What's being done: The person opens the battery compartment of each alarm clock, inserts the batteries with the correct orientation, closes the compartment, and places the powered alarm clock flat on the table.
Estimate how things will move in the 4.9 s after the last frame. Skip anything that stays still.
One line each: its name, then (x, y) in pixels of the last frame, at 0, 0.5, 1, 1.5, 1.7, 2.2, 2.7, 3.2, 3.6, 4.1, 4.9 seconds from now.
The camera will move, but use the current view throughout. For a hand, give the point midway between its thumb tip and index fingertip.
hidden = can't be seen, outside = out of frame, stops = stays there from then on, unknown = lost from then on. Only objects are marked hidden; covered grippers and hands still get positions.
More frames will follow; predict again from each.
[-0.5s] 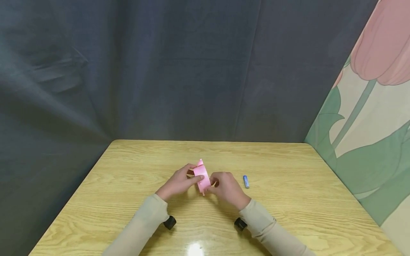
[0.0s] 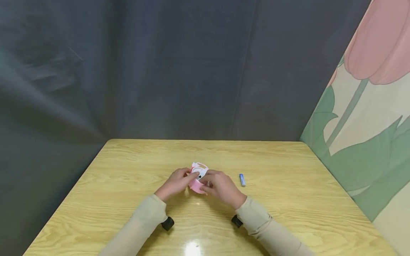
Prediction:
right hand: (205, 187) (206, 186) (207, 186) (208, 187) (210, 186) (211, 185) (212, 184) (226, 171) (249, 169) (254, 172) (245, 180)

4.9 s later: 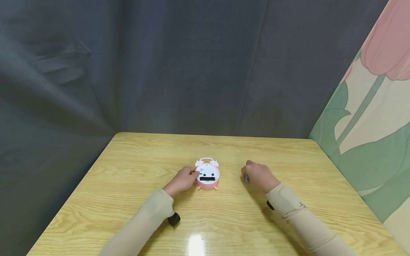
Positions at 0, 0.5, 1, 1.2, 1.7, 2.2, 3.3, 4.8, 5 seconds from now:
blue battery: (247, 177) (243, 177) (225, 168) (215, 172) (212, 178) hidden hidden (214, 180) (214, 180)
right hand: (251, 177) (250, 178) (228, 169) (218, 171) (213, 178) (210, 182) (218, 167) (254, 168) (258, 170)

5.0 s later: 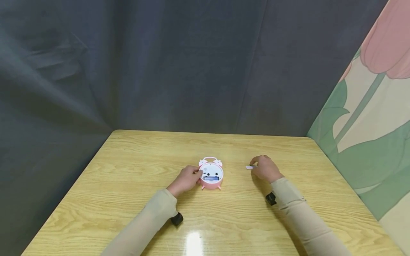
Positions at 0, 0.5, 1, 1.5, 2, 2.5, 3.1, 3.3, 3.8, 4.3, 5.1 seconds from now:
white battery cover: (251, 167) (250, 166) (239, 164) (216, 170) (208, 177) stops
right hand: (256, 168) (255, 168) (246, 166) (225, 173) (216, 180) (217, 179) (216, 179) (216, 179) (217, 179) (216, 179) (221, 172)

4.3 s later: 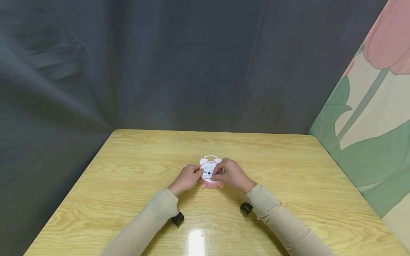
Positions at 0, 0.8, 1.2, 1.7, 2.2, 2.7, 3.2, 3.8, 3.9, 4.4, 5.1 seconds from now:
pink alarm clock: (211, 174) (212, 173) (212, 173) (212, 173) (212, 174) (211, 169) (207, 169) (203, 169) (202, 169) (204, 168) (206, 170)
left hand: (208, 173) (213, 177) (213, 176) (212, 174) (207, 170) (205, 169) (202, 171) (206, 162) (206, 163) (205, 162) (204, 159)
right hand: (217, 177) (222, 170) (222, 171) (222, 171) (221, 175) (221, 171) (215, 170) (208, 171) (207, 171) (209, 168) (215, 173)

